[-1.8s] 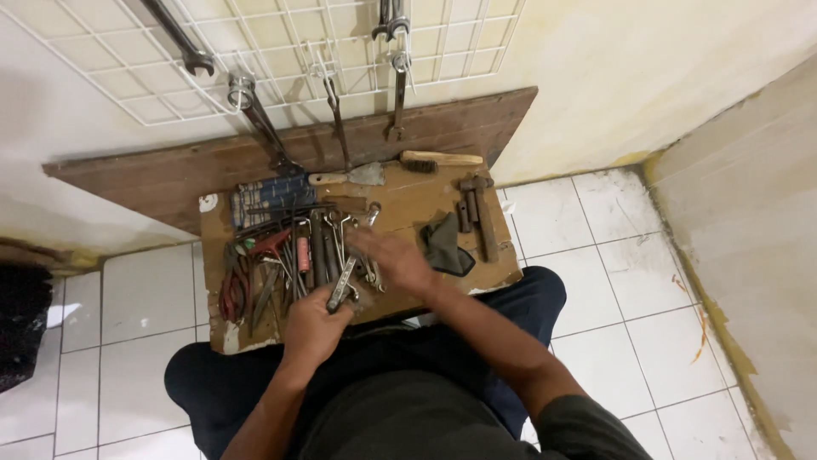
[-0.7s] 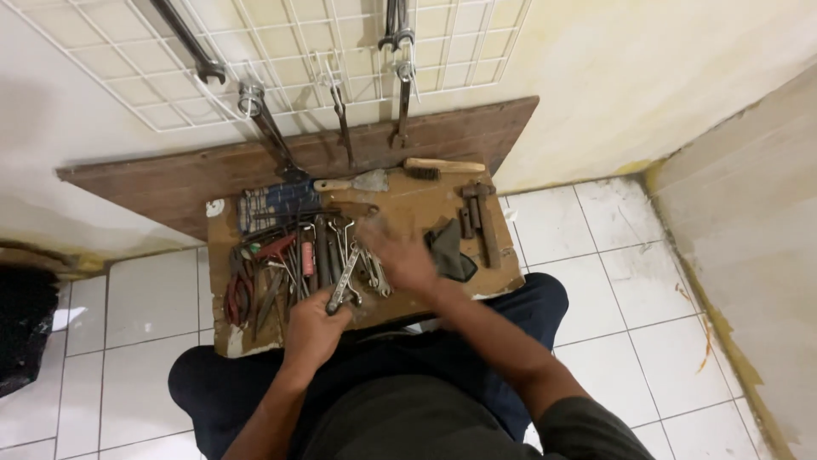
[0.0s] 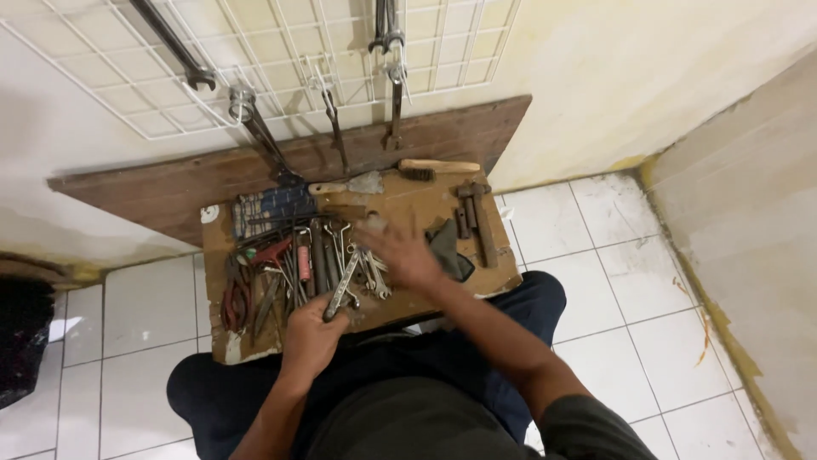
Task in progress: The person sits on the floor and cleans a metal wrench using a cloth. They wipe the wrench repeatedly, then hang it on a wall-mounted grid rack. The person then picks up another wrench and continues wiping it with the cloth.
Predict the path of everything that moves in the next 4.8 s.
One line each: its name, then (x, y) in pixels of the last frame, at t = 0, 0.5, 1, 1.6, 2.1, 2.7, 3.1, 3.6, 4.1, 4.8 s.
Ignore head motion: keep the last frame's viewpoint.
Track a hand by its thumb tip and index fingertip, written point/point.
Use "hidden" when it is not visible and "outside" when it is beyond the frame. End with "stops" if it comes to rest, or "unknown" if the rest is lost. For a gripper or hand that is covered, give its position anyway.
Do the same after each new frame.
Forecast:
long silver ring wrench: (351, 267) (348, 265) (358, 262) (378, 251) (368, 253) (353, 267) (354, 274) stops
small piece of sandpaper: (368, 229) hidden hidden (370, 239) (354, 270) (361, 250) (366, 238) (371, 223) hidden hidden
left hand: (345, 316)/(346, 309) (341, 310)/(342, 309) (346, 312)/(353, 301) (355, 296)/(365, 307) (351, 304)/(359, 300) (342, 296)/(349, 309) (315, 281)/(347, 297) (315, 287)/(347, 314) (308, 285)/(344, 304) (310, 287)/(344, 299)
right hand: (375, 267)/(351, 246) (366, 279)/(341, 259) (418, 218)/(408, 206) (378, 251)/(375, 252) (363, 296)/(349, 268) (365, 298)/(342, 268) (360, 308)/(340, 277) (386, 254)/(357, 230) (372, 289)/(340, 267) (373, 273)/(349, 245)

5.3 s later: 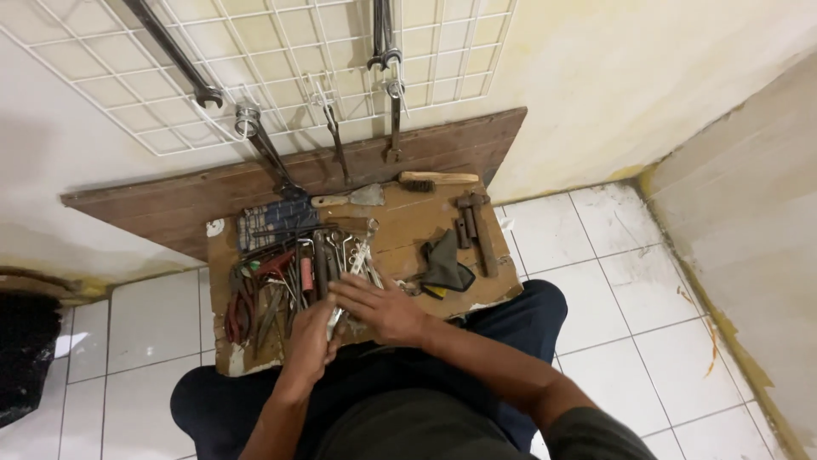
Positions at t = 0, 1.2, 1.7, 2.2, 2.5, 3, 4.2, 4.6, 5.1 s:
long silver ring wrench: (350, 282) (358, 278) (355, 274) (352, 275) (351, 270) (332, 285) (332, 274) (389, 237) (386, 239)
grey and yellow cloth: (446, 264) (446, 264) (446, 264) (446, 264) (446, 264) (446, 264) (443, 245) (380, 263) (384, 233)
small piece of sandpaper: hidden hidden hidden (366, 237) (364, 242) (408, 213) (383, 242) hidden hidden
left hand: (331, 300)/(345, 319) (338, 316)/(349, 318) (337, 323)/(343, 311) (332, 324)/(343, 313) (332, 314)/(343, 311) (315, 328)/(331, 325) (327, 311)/(339, 311) (368, 283)/(380, 285) (369, 286)/(381, 292)
right hand: (357, 314)/(334, 288) (366, 299)/(342, 275) (380, 278)/(346, 261) (373, 271)/(352, 244) (380, 283)/(346, 254) (420, 233)/(399, 211) (442, 259)/(448, 243) (406, 266)/(391, 266) (409, 201)/(393, 215)

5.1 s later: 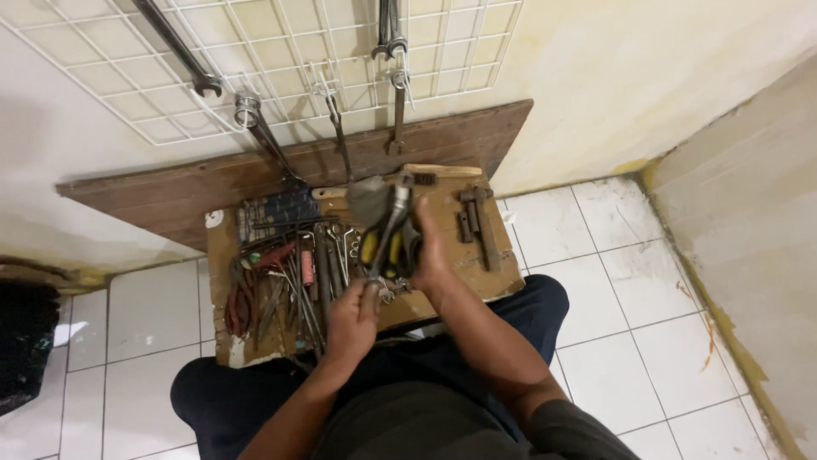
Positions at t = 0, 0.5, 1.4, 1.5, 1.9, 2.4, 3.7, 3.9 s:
long silver ring wrench: (387, 236) (367, 222) (366, 223) (346, 219) (353, 222) (330, 226) (361, 216) (376, 212)
grey and yellow cloth: (386, 233) (388, 260) (379, 276) (381, 268) (389, 258) (380, 284) (390, 250) (359, 240)
left hand: (368, 284)/(380, 290) (361, 274)/(363, 278) (362, 277)/(360, 275) (351, 278)/(348, 277) (346, 282)/(349, 278) (337, 260)/(331, 276) (342, 258)/(353, 266) (359, 253)/(368, 260)
right hand: (411, 198)/(394, 211) (390, 258)/(384, 233) (383, 264)/(380, 242) (393, 252)/(388, 234) (411, 244)/(408, 217) (396, 281)/(385, 245) (405, 241)/(401, 248) (398, 256)/(376, 240)

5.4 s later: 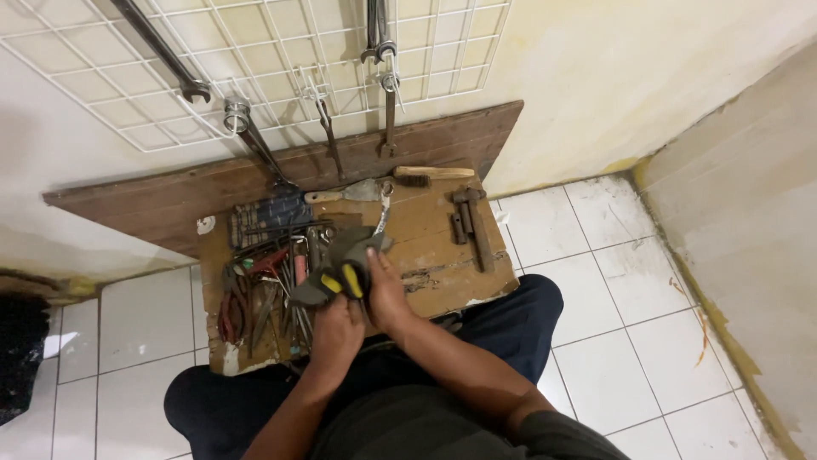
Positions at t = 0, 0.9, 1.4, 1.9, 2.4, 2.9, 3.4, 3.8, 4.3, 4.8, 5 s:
long silver ring wrench: (371, 249) (376, 261) (378, 260) (378, 265) (378, 253) (374, 251) (372, 249) (369, 256) (374, 255) (382, 248) (362, 294)
grey and yellow cloth: (342, 266) (370, 234) (370, 229) (370, 231) (360, 227) (352, 248) (339, 257) (356, 244) (356, 218) (360, 276) (342, 326)
left hand: (353, 298)/(354, 297) (357, 306)/(360, 304) (360, 303)/(370, 308) (360, 303)/(371, 313) (360, 295)/(367, 300) (352, 298)/(350, 290) (348, 294)/(344, 297) (347, 296)/(338, 294) (358, 294)/(371, 299) (304, 252)/(307, 235) (345, 235)/(353, 224)
right hand: (362, 235)/(367, 241) (403, 211)/(375, 213) (412, 199)/(373, 208) (402, 210)/(369, 222) (399, 211)/(371, 227) (395, 222)/(369, 225) (365, 219)/(375, 227) (380, 212)/(387, 221) (394, 191)/(372, 200) (373, 242)/(365, 259) (352, 287)/(351, 306)

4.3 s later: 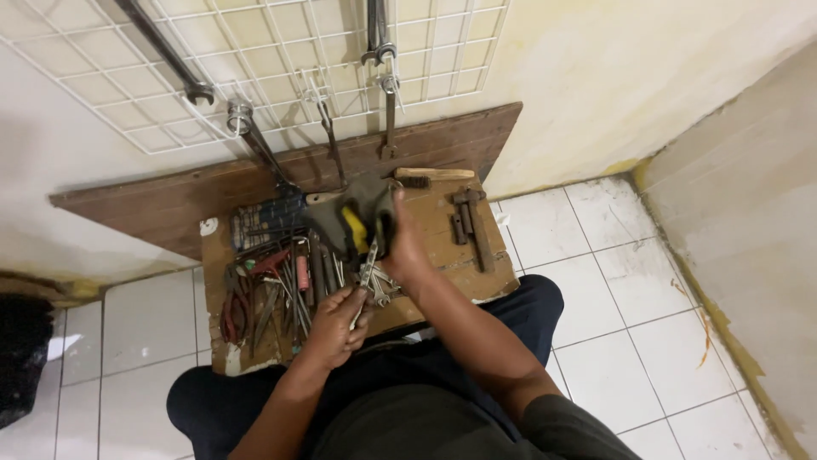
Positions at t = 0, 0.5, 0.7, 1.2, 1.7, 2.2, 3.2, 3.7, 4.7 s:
long silver ring wrench: (373, 254) (381, 246) (361, 292) (357, 261) (375, 250) (373, 239) (287, 225) (291, 240) (303, 246)
grey and yellow cloth: (355, 217) (358, 272) (340, 322) (420, 254) (347, 235) (346, 260) (370, 300) (421, 255) (405, 259)
left hand: (357, 293)/(370, 298) (304, 250)/(306, 233) (345, 233)/(353, 222) (307, 263)/(297, 252) (381, 291)/(373, 296) (364, 288)/(366, 302) (256, 196)/(270, 190) (262, 200)/(266, 195) (290, 207)/(292, 205)
right hand: (393, 190)/(371, 200) (372, 241)/(364, 257) (351, 285)/(350, 304) (434, 231)/(432, 243) (364, 224)/(361, 238) (367, 248)/(358, 241) (375, 298)/(384, 290) (414, 259)/(430, 242) (346, 327)/(328, 287)

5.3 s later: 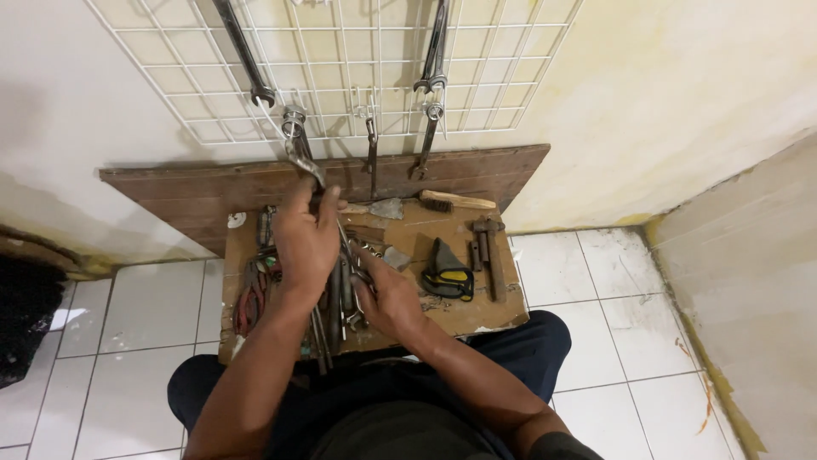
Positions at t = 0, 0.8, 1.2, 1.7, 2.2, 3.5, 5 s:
long silver ring wrench: (332, 222) (345, 104) (343, 100) (337, 114) (334, 124) (332, 58) (339, 90)
left hand: (330, 187)/(319, 172) outside outside outside outside (317, 33)/(319, 9) (342, 309)/(338, 300)
right hand: (356, 283)/(353, 251) (357, 213)/(337, 204) (355, 207)/(334, 199) (351, 218)/(329, 208) (349, 227)/(330, 217) (335, 126)/(324, 120) (433, 281)/(432, 270)

